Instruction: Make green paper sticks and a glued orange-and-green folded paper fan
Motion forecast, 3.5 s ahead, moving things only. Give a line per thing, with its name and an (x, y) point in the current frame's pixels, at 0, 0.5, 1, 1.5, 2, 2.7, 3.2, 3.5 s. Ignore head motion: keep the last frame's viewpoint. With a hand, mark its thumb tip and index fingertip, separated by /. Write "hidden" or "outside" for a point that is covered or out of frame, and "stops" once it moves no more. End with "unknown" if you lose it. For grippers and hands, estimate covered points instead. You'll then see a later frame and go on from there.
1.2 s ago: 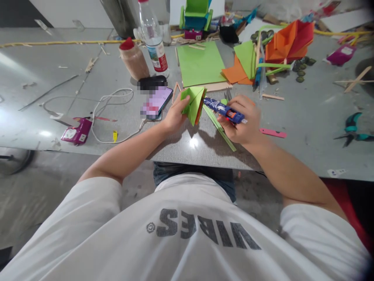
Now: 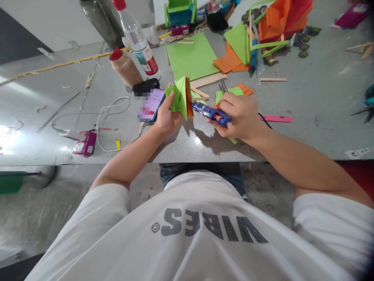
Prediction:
blue hot glue gun: (213, 115) (210, 117) (206, 120) (202, 124) (203, 123) (204, 120) (206, 118) (208, 116)
right hand: (202, 126)/(220, 116) (201, 128)/(219, 117) (198, 131)/(212, 121) (200, 130)/(210, 125) (202, 128)/(213, 124) (203, 126)/(215, 122) (203, 123)/(217, 121) (206, 121)/(218, 120)

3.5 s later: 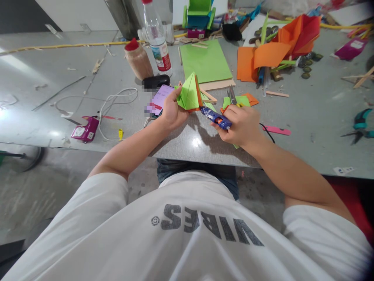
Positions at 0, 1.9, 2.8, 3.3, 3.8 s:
green-and-orange folded paper fan: (190, 94) (197, 92) (192, 107) (192, 103) (195, 102)
blue hot glue gun: (216, 119) (290, 97) stops
left hand: (179, 84)/(188, 81) (204, 110)/(203, 93) (205, 111)/(197, 100) (206, 111)/(196, 98) (208, 112)/(197, 99)
right hand: (212, 123)/(224, 124) (292, 96)/(296, 89) (204, 135)/(204, 113) (206, 121)/(204, 112) (203, 118)/(205, 115)

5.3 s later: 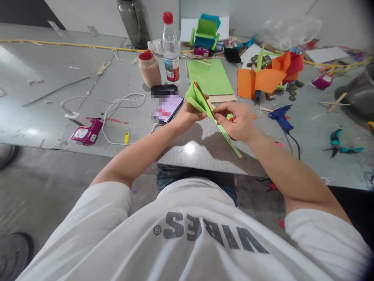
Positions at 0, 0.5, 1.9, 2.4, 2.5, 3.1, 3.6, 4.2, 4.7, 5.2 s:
green-and-orange folded paper fan: (198, 99) (199, 104) (204, 120) (205, 129) (206, 121) (208, 122) (210, 119) (206, 116) (204, 119) (211, 115)
left hand: (209, 118)/(207, 99) (211, 118)/(206, 103) (205, 121)/(201, 117) (206, 126)/(199, 123) (207, 119)/(198, 119) (209, 119)/(205, 113) (203, 121)/(200, 123) (209, 116)/(204, 115) (207, 117)/(200, 121) (212, 128)/(205, 105)

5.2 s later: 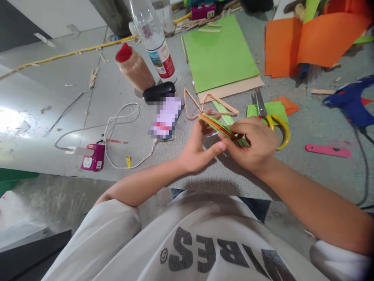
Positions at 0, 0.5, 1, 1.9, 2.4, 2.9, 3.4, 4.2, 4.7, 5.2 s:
green-and-orange folded paper fan: (221, 129) (216, 125) (223, 116) (226, 111) (224, 116) (213, 127) (211, 131) (206, 127) (199, 126) (202, 116)
folded orange paper piece: (288, 106) (288, 106) (288, 106) (288, 106) (288, 106) (288, 106) (294, 102) (306, 94) (209, 124) (197, 129)
left hand: (224, 149)/(212, 111) (223, 142)/(208, 104) (216, 126)/(211, 117) (199, 108)/(201, 107) (203, 111)/(201, 108) (221, 129)/(220, 122) (221, 128)/(222, 128) (213, 123)/(217, 119) (204, 110)/(219, 113) (197, 115)/(219, 118)
right hand: (221, 136)/(223, 132) (222, 142)/(224, 113) (241, 118)/(239, 115) (253, 103)/(246, 102) (244, 109)/(238, 111) (217, 135)/(231, 121) (273, 101)/(267, 101) (323, 88)/(326, 84) (219, 142)/(215, 145) (210, 146)/(205, 150)

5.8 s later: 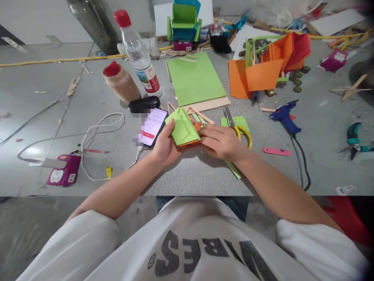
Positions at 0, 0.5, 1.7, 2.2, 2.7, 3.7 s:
green-and-orange folded paper fan: (183, 128) (190, 129) (188, 118) (188, 118) (194, 121) (198, 129)
blue hot glue gun: (285, 116) (285, 116) (284, 111) (293, 117) (331, 100) (230, 135)
folded orange paper piece: (193, 137) (187, 142) stops
left hand: (176, 113)/(191, 123) (192, 129)/(196, 137) (188, 127)/(186, 131) (187, 129)/(188, 131) (192, 132)/(191, 139) (196, 133)/(192, 143)
right hand: (203, 140)/(200, 142) (195, 135)/(204, 134) (279, 114)/(298, 110) (286, 126)/(293, 119) (295, 105)/(297, 108) (220, 141)/(214, 144)

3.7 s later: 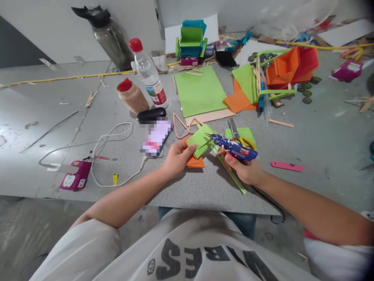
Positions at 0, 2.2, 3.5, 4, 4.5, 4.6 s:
blue hot glue gun: (234, 148) (237, 147) hidden hidden (248, 144) (248, 144)
right hand: (224, 155)/(218, 156) (227, 154)/(232, 161) unknown

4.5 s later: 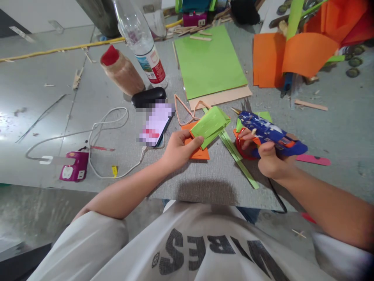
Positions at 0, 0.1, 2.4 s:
blue hot glue gun: (271, 134) (271, 135) (254, 143)
left hand: (205, 137)/(202, 144) (205, 136)/(202, 144) (201, 131)/(199, 137)
right hand: (255, 142)/(243, 143) (255, 144)/(244, 146) (237, 154)/(247, 158)

